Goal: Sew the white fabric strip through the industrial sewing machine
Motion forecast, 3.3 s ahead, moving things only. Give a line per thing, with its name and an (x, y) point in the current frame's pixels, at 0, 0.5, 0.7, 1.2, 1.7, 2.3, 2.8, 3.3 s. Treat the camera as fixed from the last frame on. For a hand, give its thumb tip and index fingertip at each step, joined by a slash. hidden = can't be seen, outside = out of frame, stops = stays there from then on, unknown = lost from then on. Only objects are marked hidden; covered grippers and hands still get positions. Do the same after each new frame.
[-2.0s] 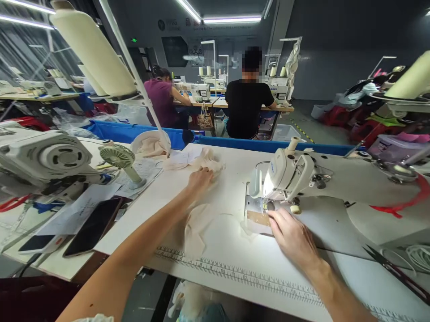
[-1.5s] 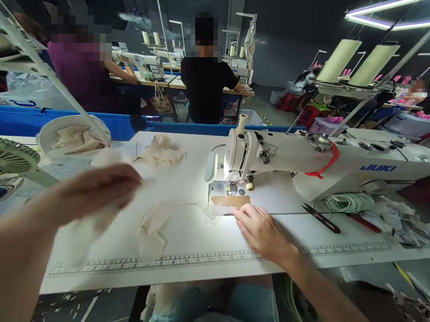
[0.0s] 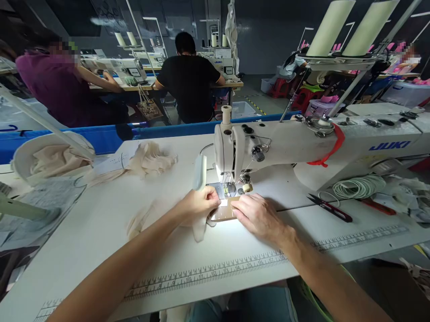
sheer cream fabric piece: (199, 224) (199, 224) (198, 225) (173, 211) stops
left hand: (216, 202)/(212, 204) (217, 202)/(212, 204) (217, 201)/(213, 204) (215, 217)/(226, 209) (219, 208)/(223, 206) (220, 206)/(223, 204) (218, 206)/(224, 202) (217, 205)/(225, 199)
right hand: (234, 207)/(232, 209) (232, 211)/(225, 206) (233, 212)/(226, 208) (233, 212)/(227, 210) (241, 200)/(234, 200) (242, 200)/(234, 201) (240, 187)/(240, 199) (240, 187)/(241, 196)

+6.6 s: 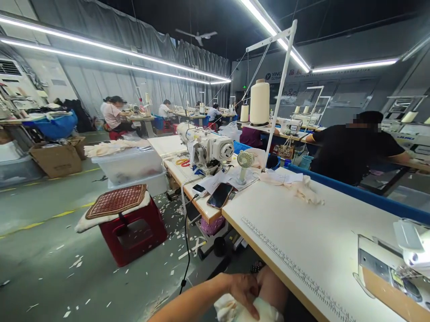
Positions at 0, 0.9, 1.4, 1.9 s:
stack of cream fabric pieces: (245, 310) (224, 305) outside (246, 319)
left hand: outside/(251, 307) (252, 312)/(254, 304) outside/(250, 316) outside/(246, 320)

